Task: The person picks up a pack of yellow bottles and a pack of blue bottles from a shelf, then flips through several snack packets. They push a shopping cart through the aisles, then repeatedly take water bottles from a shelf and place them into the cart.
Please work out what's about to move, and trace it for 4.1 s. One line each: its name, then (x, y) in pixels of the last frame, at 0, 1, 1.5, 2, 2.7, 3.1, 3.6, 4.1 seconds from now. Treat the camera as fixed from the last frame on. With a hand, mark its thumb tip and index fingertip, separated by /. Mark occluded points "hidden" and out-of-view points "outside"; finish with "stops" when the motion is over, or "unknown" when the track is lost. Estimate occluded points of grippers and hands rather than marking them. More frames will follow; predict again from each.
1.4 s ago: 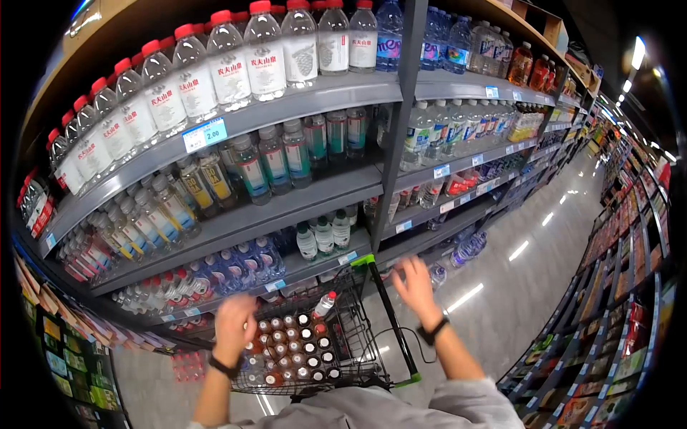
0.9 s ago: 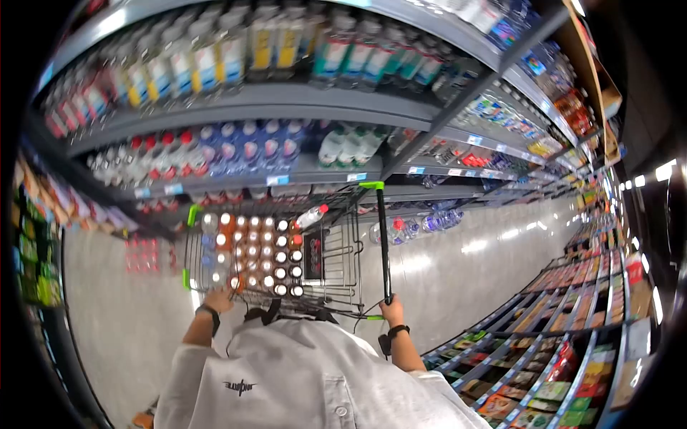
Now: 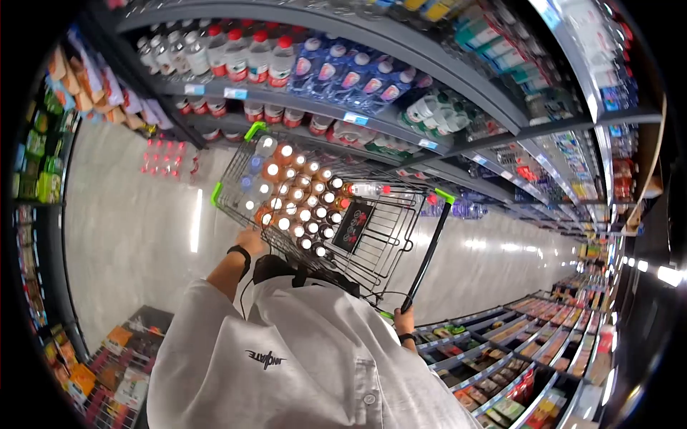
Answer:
black wire shopping cart with green corners: (327, 214) (386, 221) (404, 218) (407, 215) stops
clear water bottle with red cap: (368, 190) (368, 190) (368, 190) (368, 190) (422, 194) (410, 200) (457, 254) (589, 209)
left hand: (264, 242)/(258, 230) (320, 255)/(313, 235) (350, 261)/(338, 242) (368, 226)/(356, 222) (429, 195)/(426, 190) (417, 201)/(420, 191) (451, 259)/(460, 247) (558, 211)/(566, 185)
right hand: (397, 306)/(405, 304) (446, 296)/(449, 298) (466, 285)/(467, 286) (477, 268)/(483, 263) (434, 194)/(441, 194) (432, 198)/(436, 196) (485, 257)/(488, 246) (598, 214)/(593, 199)

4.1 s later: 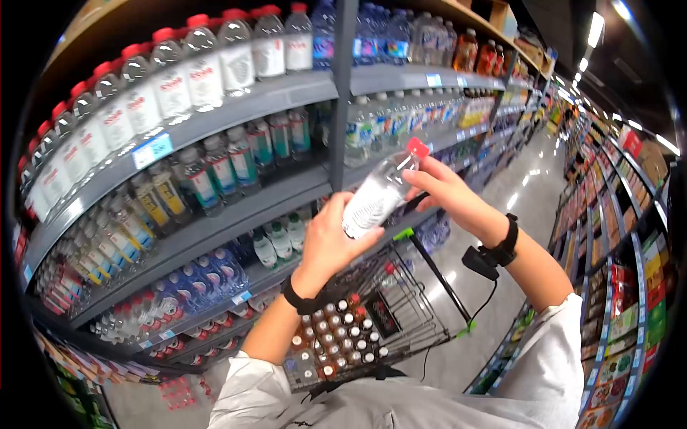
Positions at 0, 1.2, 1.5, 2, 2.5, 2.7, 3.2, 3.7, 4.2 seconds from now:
black wire shopping cart with green corners: (367, 316) (367, 316) (367, 316) (367, 316) (352, 325) (356, 329) (358, 326) (354, 324) (353, 321)
clear water bottle with red cap: (381, 191) (265, 43) (268, 43) (260, 51) hidden hidden hidden hidden hidden
left hand: (376, 229)/(354, 199) (265, 112)/(262, 78) (267, 113)/(262, 83) (270, 146)/(271, 119) (259, 376)/(252, 369) (281, 381)/(272, 381) (285, 381)/(276, 379) (310, 379)/(296, 382) (362, 364)/(346, 364)
right hand: (407, 172)/(399, 160) (257, 40)/(280, 28) (264, 42)/(286, 26) (276, 74)/(289, 48) (436, 319)/(435, 314) (444, 346)/(444, 338) (452, 334)/(452, 330) (458, 312)/(461, 306) (454, 317)/(451, 313)

